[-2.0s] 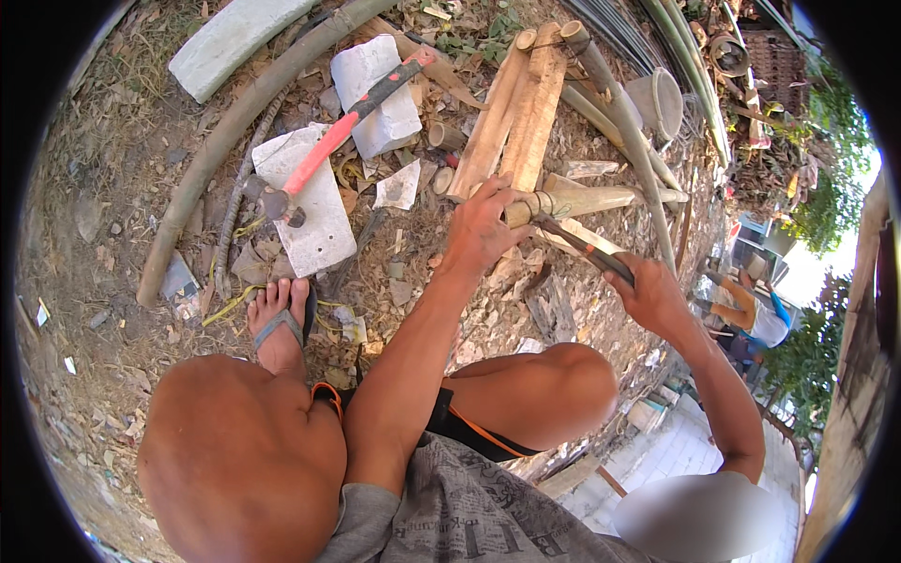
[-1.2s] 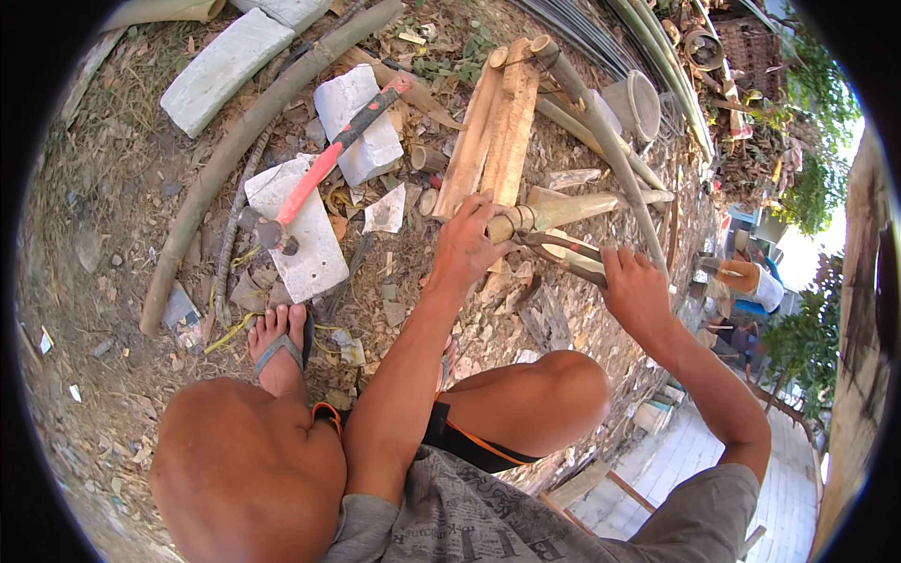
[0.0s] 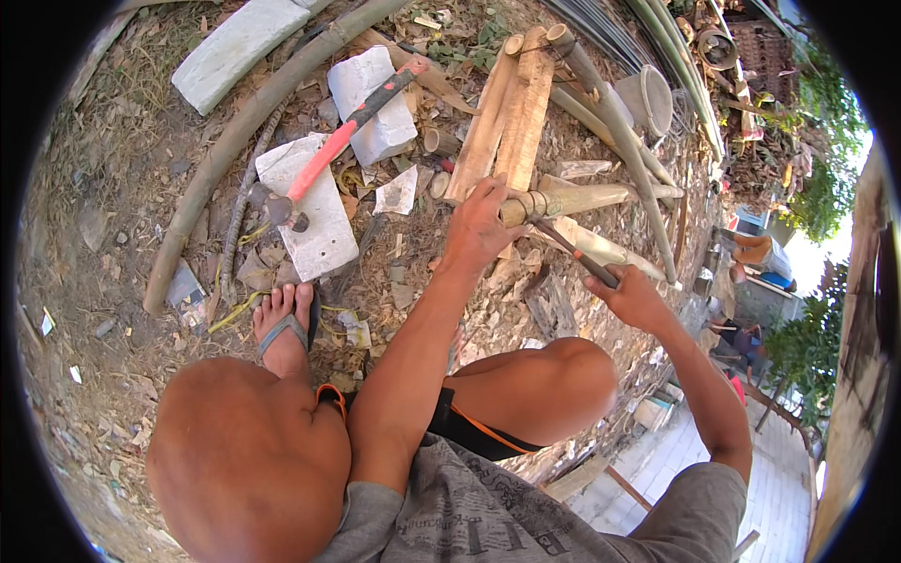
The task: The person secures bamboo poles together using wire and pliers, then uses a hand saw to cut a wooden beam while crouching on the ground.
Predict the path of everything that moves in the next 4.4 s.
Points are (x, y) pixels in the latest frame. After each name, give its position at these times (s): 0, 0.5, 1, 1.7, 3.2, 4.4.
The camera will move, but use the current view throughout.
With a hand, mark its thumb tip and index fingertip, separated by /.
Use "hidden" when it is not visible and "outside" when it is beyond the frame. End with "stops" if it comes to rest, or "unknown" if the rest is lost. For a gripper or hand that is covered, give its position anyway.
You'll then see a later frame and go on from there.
metal pliers: (577, 253) (572, 267) (574, 258) (575, 273) (562, 247) (576, 270)
right hand: (591, 281)/(606, 282) (579, 315)/(580, 290) (586, 277)/(596, 280) (574, 302)/(576, 294) (574, 279)/(576, 277) (594, 319)/(597, 286)

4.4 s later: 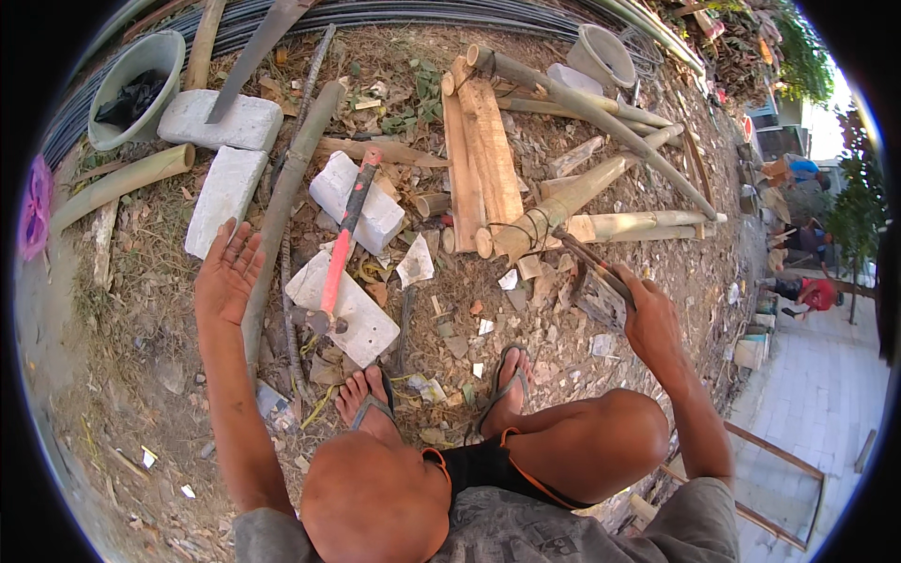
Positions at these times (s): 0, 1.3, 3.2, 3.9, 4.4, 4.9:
metal pliers: (595, 267) (593, 264) (588, 260) (589, 266) (592, 276) (588, 305)
left hand: (221, 230)/(234, 223) (216, 281)/(228, 272) (519, 253)/(500, 229) (515, 253)/(502, 230) (521, 257)/(481, 218) (521, 257)/(497, 228)
right hand: (629, 306)/(620, 274) (639, 279)/(634, 261) (624, 259)/(632, 253) (625, 285)/(631, 268) (605, 282)/(620, 309) (608, 338)/(599, 325)

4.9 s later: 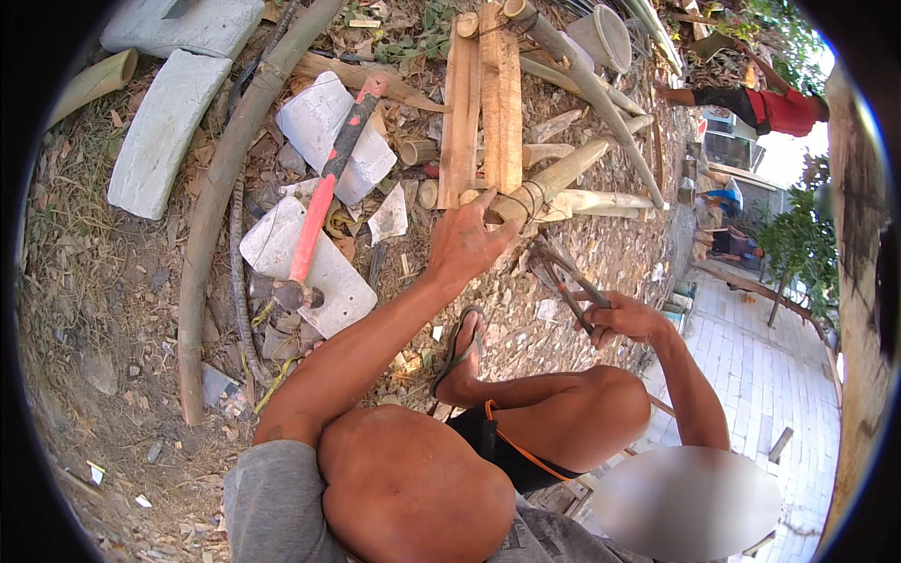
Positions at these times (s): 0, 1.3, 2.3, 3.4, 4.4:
metal pliers: (567, 281) (572, 248) (583, 268) (589, 252) (578, 259)
left hand: (518, 228)/(489, 190) (508, 222)/(478, 190) (499, 219)/(472, 187) outside unknown
right hand: (587, 317)/(573, 302) (597, 274)/(598, 252) (566, 297)/(578, 273) (592, 277)/(611, 247) (582, 287)/(587, 267)

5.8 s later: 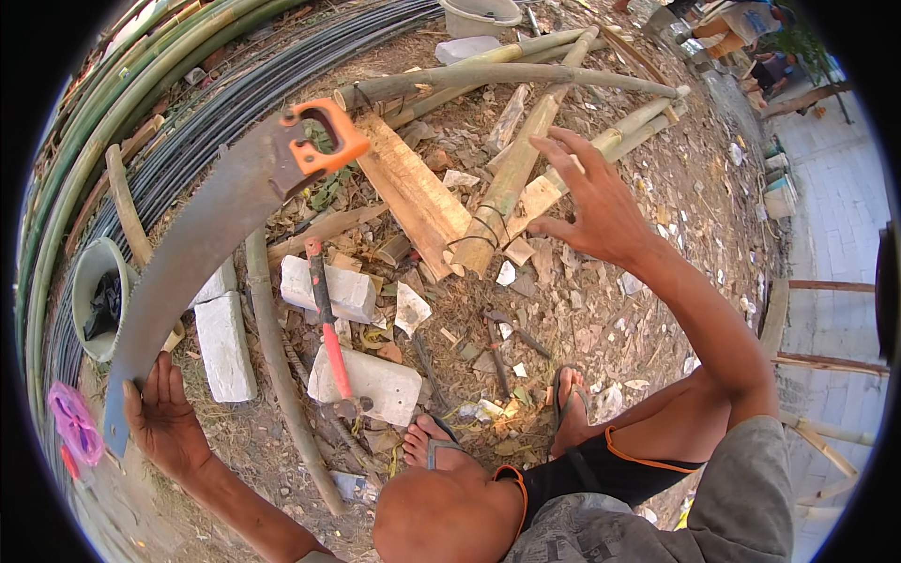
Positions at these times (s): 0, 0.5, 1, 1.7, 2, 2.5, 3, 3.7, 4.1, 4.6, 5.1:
hand saw with orange handle: (225, 211) (595, 165) (596, 191) (582, 286) (562, 281) (567, 295) (573, 297) (543, 287) (538, 285) (553, 306) (528, 278)
left hand: (127, 393)/(137, 358) (172, 161)/(202, 165) (392, 190)/(388, 224) (420, 254)/(428, 282) (419, 263)/(422, 286) (419, 255)/(425, 285) (440, 254)/(446, 283) (444, 250)/(446, 277) (444, 250)/(449, 277) (446, 250)/(453, 281) (448, 246)/(454, 271)
right hand: (538, 222)/(541, 136) (606, 278)/(610, 244) (628, 314)/(621, 297) (597, 379)/(608, 375) (592, 380)/(603, 377) (593, 378)/(594, 378) (597, 385)/(600, 381) (583, 368)/(574, 357) (582, 366)/(580, 362) (598, 380)/(597, 376) (580, 348)/(575, 343)

